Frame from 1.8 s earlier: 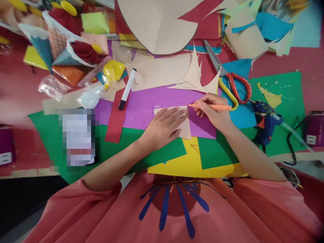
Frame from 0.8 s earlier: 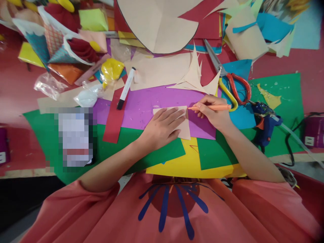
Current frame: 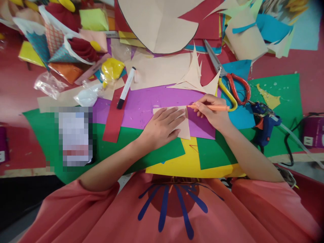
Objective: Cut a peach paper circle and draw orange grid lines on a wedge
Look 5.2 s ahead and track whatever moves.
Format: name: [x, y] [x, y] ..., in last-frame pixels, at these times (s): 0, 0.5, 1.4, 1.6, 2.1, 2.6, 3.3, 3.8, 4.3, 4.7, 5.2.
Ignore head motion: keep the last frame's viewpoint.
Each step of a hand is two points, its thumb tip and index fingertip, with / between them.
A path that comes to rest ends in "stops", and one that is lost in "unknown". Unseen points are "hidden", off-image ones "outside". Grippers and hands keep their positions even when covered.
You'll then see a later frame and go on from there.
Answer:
peach paper wedge: [176, 119] [176, 119] [174, 113] [174, 113] [174, 113] [174, 112] [176, 107] stops
left hand: [179, 128]/[186, 118] [179, 128]/[185, 117] [177, 122]/[184, 110] [177, 122]/[184, 111] [177, 122]/[183, 111] [177, 121]/[184, 110] [181, 118]/[185, 103] [182, 119]/[185, 104] [181, 119]/[185, 104] [182, 119]/[185, 104] [181, 116]/[183, 102]
right hand: [194, 102]/[195, 109] [194, 103]/[195, 111] [192, 103]/[193, 107] [193, 103]/[194, 109] [193, 107]/[197, 113] [197, 103]/[199, 110] [194, 104]/[195, 107] [196, 102]/[201, 110] [193, 105]/[200, 111] [193, 108]/[203, 114] [194, 105]/[200, 113]

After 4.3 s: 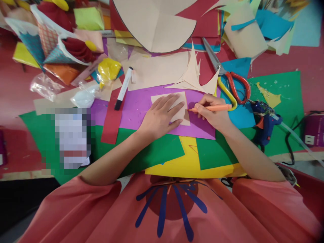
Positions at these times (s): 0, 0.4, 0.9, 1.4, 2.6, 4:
peach paper wedge: [175, 107] [175, 107] [173, 106] [173, 106] [180, 117] [183, 123]
orange marker pen: [211, 108] [211, 110] [210, 109] [210, 112] [219, 103] [213, 107]
left hand: [181, 119]/[184, 104] [181, 119]/[184, 104] [180, 117]/[182, 102] [180, 117]/[182, 101] [181, 122]/[189, 115] [183, 127]/[190, 121]
right hand: [192, 104]/[199, 111] [192, 108]/[202, 114] [192, 105]/[199, 113] [193, 110]/[202, 116] [203, 94]/[198, 99] [194, 103]/[202, 111]

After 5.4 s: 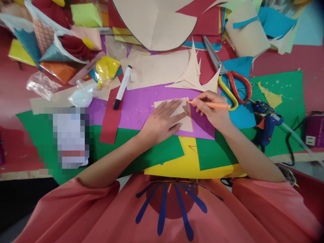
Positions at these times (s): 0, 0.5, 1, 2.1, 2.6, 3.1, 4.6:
peach paper wedge: [178, 113] [178, 113] [177, 111] [177, 108] [176, 107] stops
orange marker pen: [209, 105] [210, 106] [214, 105] [213, 108] [210, 109] [214, 109] [209, 115]
left hand: [179, 122]/[186, 115] [180, 122]/[185, 114] [179, 121]/[184, 111] [179, 120]/[183, 109] [180, 120]/[183, 106] stops
right hand: [193, 100]/[195, 105] [194, 103]/[196, 109] [197, 100]/[197, 107] [196, 105]/[197, 111] [193, 105]/[194, 111] [195, 106]/[198, 113] [193, 115]/[197, 122]

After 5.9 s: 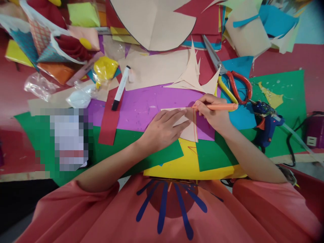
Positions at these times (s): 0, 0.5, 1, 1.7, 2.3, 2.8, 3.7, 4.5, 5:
peach paper wedge: [184, 122] [184, 122] [184, 121] [179, 114] [180, 114] [178, 110] [178, 109] [178, 108] [176, 106]
left hand: [180, 127]/[189, 122] [180, 127]/[190, 123] [180, 127]/[189, 122] [174, 121]/[185, 115] [174, 120]/[184, 113] [175, 119]/[183, 108] [175, 119]/[183, 108] [178, 122]/[182, 107] [177, 120]/[181, 104]
right hand: [194, 102]/[196, 109] [194, 101]/[195, 109] [195, 100]/[197, 111] [194, 102]/[196, 107] [194, 106]/[197, 111] [197, 103]/[195, 107] [196, 105]/[196, 111] [193, 109]/[195, 115] [193, 107]/[195, 114]

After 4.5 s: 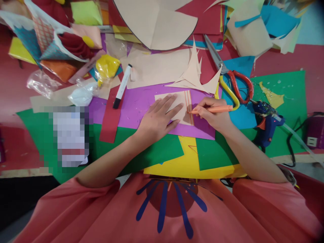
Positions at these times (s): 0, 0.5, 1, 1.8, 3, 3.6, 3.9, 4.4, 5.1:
peach paper wedge: [179, 107] [177, 105] [177, 105] [177, 105] [186, 119] [186, 121] [186, 121] [186, 121] [183, 112]
orange marker pen: [211, 110] [211, 110] [211, 111] [210, 113] [218, 102] [215, 107] [214, 107] [215, 106] [212, 105]
left hand: [179, 121]/[183, 106] [178, 119]/[182, 103] [177, 119]/[182, 104] [177, 119]/[183, 103] [180, 125]/[187, 118] [182, 126]/[188, 121] [182, 126]/[189, 121] [182, 126]/[188, 121] [178, 121]/[186, 114]
right hand: [194, 108]/[196, 114] [194, 106]/[196, 113] [194, 109]/[196, 116] [194, 112]/[196, 119] [203, 94]/[199, 98] [196, 101]/[196, 108] [196, 101]/[196, 109] [196, 101]/[197, 110] [194, 101]/[195, 104]

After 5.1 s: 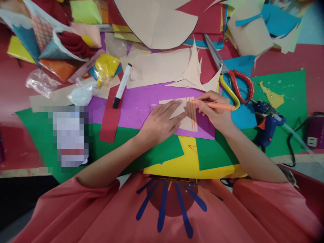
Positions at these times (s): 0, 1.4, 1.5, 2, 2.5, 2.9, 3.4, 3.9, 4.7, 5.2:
orange marker pen: [213, 105] [211, 107] [211, 108] [215, 108] [212, 109] [210, 109] [210, 109] [213, 110] [210, 112] [210, 114]
left hand: [178, 121]/[186, 114] [179, 121]/[186, 110] [179, 121]/[185, 111] [179, 121]/[185, 111] [179, 121]/[183, 107] stops
right hand: [194, 101]/[195, 104] [193, 103]/[195, 109] [193, 104]/[195, 110] [194, 105]/[197, 113] [193, 106]/[193, 111] [191, 106]/[193, 111] [192, 106]/[192, 111] [193, 108]/[196, 115] [193, 112]/[195, 121] [191, 116]/[195, 124]

